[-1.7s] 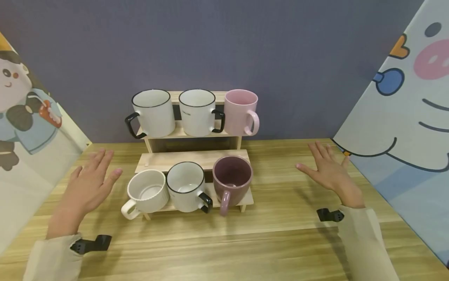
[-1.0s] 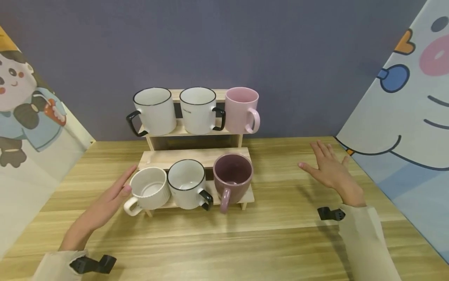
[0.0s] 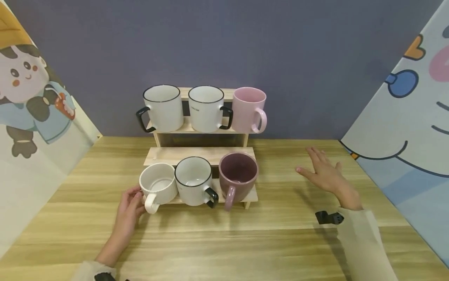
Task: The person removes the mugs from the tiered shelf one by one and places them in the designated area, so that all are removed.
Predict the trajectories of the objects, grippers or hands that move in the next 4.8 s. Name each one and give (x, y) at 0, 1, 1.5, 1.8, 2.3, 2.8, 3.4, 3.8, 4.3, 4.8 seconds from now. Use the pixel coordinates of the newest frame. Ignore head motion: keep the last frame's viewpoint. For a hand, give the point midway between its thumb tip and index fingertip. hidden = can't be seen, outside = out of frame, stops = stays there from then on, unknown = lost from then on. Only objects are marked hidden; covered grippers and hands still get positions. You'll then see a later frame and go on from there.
light pink mug: (248, 110) (248, 110) (248, 110) (248, 110) (248, 110) (249, 111) (249, 110) (250, 111) (257, 111) (270, 112)
left hand: (140, 190) (146, 203) stops
right hand: (304, 157) (296, 146) (286, 115) (276, 100) (265, 92) (256, 94) (250, 97) (249, 98) (258, 99) (271, 99)

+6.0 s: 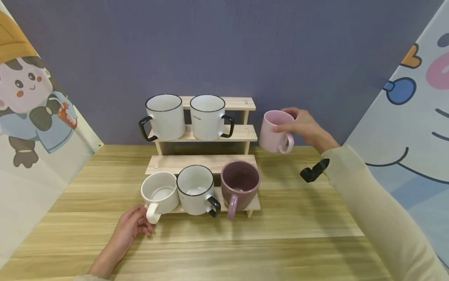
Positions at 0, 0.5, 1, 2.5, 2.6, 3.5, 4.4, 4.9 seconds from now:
light pink mug: (276, 131) (274, 138) (269, 144) (266, 153) stops
right hand: (280, 120) (276, 128) (271, 135) (269, 145) (269, 145) (269, 146) (270, 146) (272, 141)

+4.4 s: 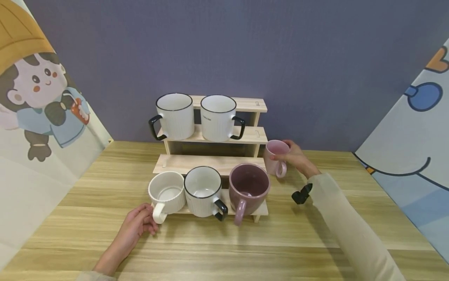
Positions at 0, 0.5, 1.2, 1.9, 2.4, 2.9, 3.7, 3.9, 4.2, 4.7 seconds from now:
right hand: (280, 150) (283, 144) (284, 131) (279, 121) (273, 115) (267, 111) (253, 106) (249, 105) unknown

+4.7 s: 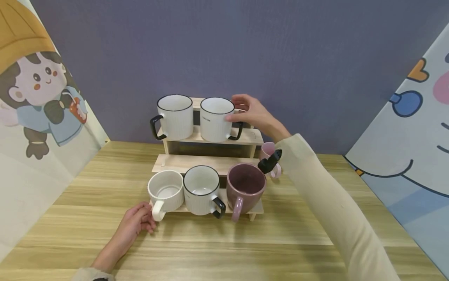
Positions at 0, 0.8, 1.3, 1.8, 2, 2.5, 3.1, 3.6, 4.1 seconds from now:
white mug with black rim, handle and lettering: (217, 119) (217, 120) (217, 119) (217, 119) (218, 120) (230, 120) (242, 120) (258, 122) (267, 121)
right hand: (231, 107) (221, 107) (218, 106) (218, 107) (219, 107) (231, 107) (244, 108) (261, 108) (271, 109)

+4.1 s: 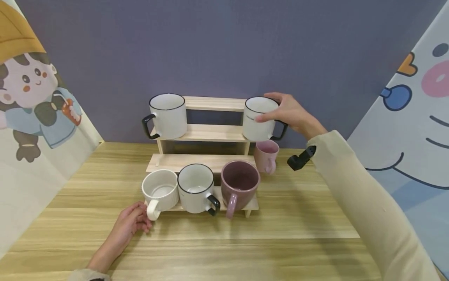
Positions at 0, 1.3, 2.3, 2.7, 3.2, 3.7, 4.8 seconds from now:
white mug with black rim, handle and lettering: (260, 119) (284, 126) (291, 133) (293, 135) (295, 138) (296, 141) (293, 147)
right hand: (263, 106) (287, 113) (295, 121) (297, 123) (300, 127) (300, 129) (298, 137)

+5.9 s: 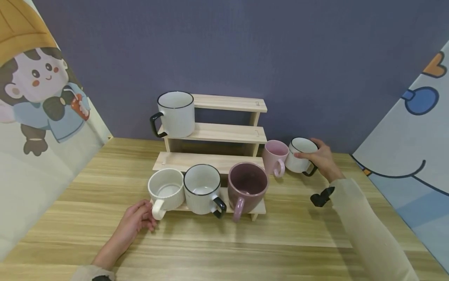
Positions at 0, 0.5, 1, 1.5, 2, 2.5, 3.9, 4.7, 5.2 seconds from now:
right hand: (307, 146) (310, 148) (311, 150) (310, 151) (310, 152) (311, 153) (305, 147) (290, 131) (277, 131)

